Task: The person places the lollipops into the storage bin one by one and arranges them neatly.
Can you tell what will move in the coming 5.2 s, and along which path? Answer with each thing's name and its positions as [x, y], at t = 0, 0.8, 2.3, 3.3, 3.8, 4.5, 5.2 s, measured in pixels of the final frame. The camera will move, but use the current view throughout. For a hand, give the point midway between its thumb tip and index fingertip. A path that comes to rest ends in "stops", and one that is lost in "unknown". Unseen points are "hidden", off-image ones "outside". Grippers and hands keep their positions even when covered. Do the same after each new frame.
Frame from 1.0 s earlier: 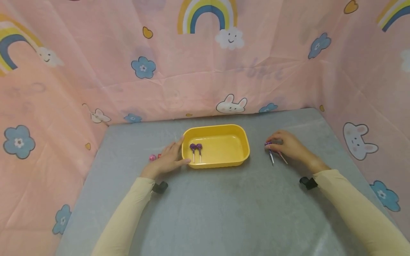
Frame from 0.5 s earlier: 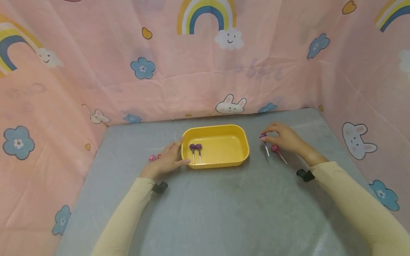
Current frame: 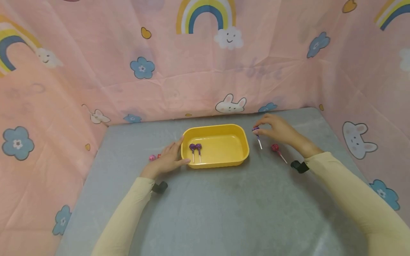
purple lollipop: [258, 134] [244, 128] [220, 133] [209, 142] [206, 145] [206, 147] [205, 149]
right hand: [259, 131] [245, 125] [221, 130] [210, 140] [209, 141] [209, 142] [209, 145]

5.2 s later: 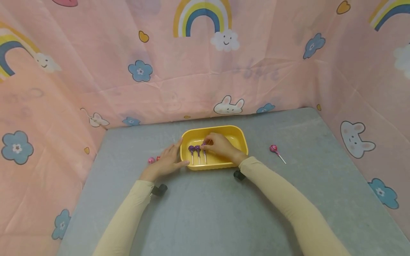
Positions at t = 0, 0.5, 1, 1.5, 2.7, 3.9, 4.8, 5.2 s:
right hand: [208, 147] [208, 147] [208, 148] [208, 148] [207, 148] [208, 146] [210, 144] [214, 139]

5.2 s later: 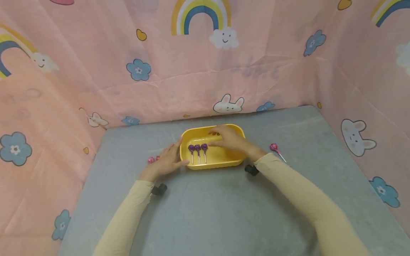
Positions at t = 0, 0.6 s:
right hand: [214, 138] [235, 134]

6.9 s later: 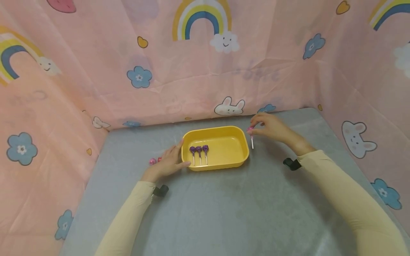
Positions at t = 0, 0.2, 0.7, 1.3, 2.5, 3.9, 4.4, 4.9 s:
pink lollipop: [251, 134] [248, 135] [240, 133] [230, 133] [215, 140] [211, 148] [212, 150] [213, 152]
right hand: [255, 131] [251, 131] [243, 130] [234, 129] [219, 137] [216, 145] stops

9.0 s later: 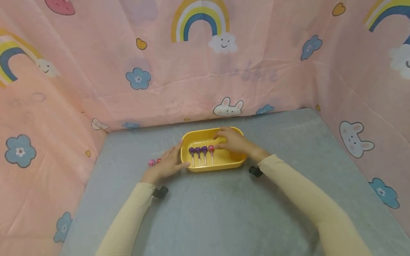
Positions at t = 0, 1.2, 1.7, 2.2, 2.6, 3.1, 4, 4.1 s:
right hand: [220, 142] [243, 141] [247, 143] stops

